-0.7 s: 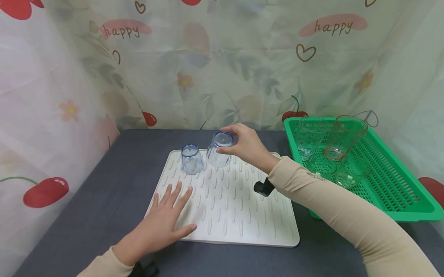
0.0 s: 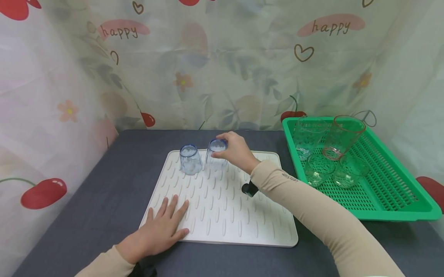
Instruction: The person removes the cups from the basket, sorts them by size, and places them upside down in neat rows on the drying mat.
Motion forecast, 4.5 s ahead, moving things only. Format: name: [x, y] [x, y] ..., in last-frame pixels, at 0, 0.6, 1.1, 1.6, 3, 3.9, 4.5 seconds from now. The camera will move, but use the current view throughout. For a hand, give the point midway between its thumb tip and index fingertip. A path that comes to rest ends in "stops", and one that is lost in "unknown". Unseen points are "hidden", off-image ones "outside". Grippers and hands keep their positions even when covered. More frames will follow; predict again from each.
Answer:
right hand: [214, 147] [211, 150] [210, 151] [210, 152] [211, 151] [255, 109] [312, 110]

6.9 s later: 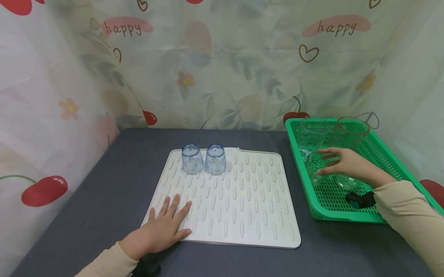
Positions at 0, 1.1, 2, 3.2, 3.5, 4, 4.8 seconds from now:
small green glass: [319, 168] [306, 152] [247, 201] [238, 207] [235, 205] stops
right hand: [312, 160] [311, 144] [246, 195] [237, 203] [236, 200] [236, 201] [236, 209]

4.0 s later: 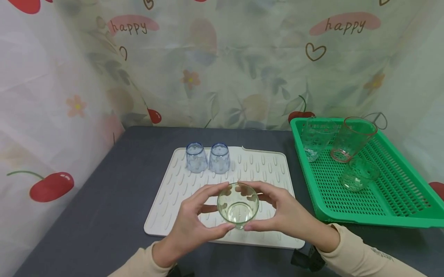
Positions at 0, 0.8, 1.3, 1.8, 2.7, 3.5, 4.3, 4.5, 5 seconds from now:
small green glass: [238, 205] [237, 204] [235, 200] [242, 195] [255, 170] [254, 150] [247, 158] [246, 159] [244, 161]
left hand: [231, 201] [229, 200] [225, 196] [224, 194] [219, 183] [199, 196] [195, 208] [195, 208] unknown
right hand: [240, 201] [239, 209] [243, 206] [253, 192] [259, 158] [255, 139] [244, 148] [242, 149] [240, 152]

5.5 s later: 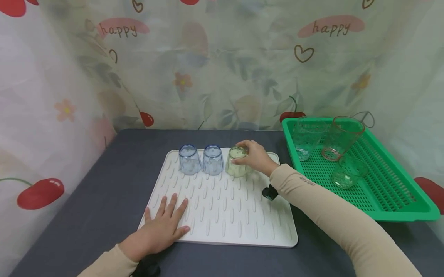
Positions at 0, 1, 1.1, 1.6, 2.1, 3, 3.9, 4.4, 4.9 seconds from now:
small green glass: [349, 173] [349, 173] [349, 173] [349, 173] [349, 173] [349, 173] [349, 173] [347, 172] [339, 165]
right hand: [233, 153] [232, 154] [232, 153] [237, 145] [259, 123] [343, 125] [342, 158] [341, 164] [335, 155]

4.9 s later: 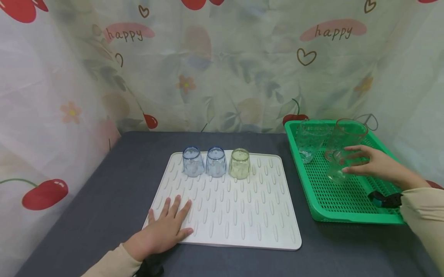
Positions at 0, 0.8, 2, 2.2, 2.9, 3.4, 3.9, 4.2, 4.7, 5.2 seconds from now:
small green glass: [343, 167] [309, 151] [249, 202] [247, 204] [244, 201] [241, 201] [238, 199] [235, 197] [245, 191] [253, 192]
left hand: [193, 213] [188, 184] [239, 199] [240, 202] [238, 201] [235, 200] [231, 195] [227, 193] [227, 192] [233, 195]
right hand: [338, 157] [313, 144] [247, 199] [245, 201] [242, 199] [243, 198] [240, 204] [242, 203] [256, 188] [260, 181]

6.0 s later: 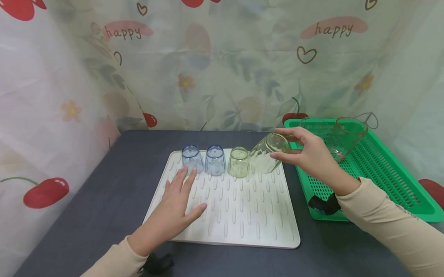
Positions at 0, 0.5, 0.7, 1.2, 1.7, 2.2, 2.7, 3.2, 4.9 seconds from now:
small green glass: [268, 152] [270, 147] [269, 148] [267, 149] [265, 154] [263, 159] stops
left hand: [203, 185] [195, 197] [194, 201] [193, 210] unknown
right hand: [271, 143] [270, 138] [269, 138] [266, 139] [262, 143] [261, 149] [259, 151] [260, 151] [295, 112]

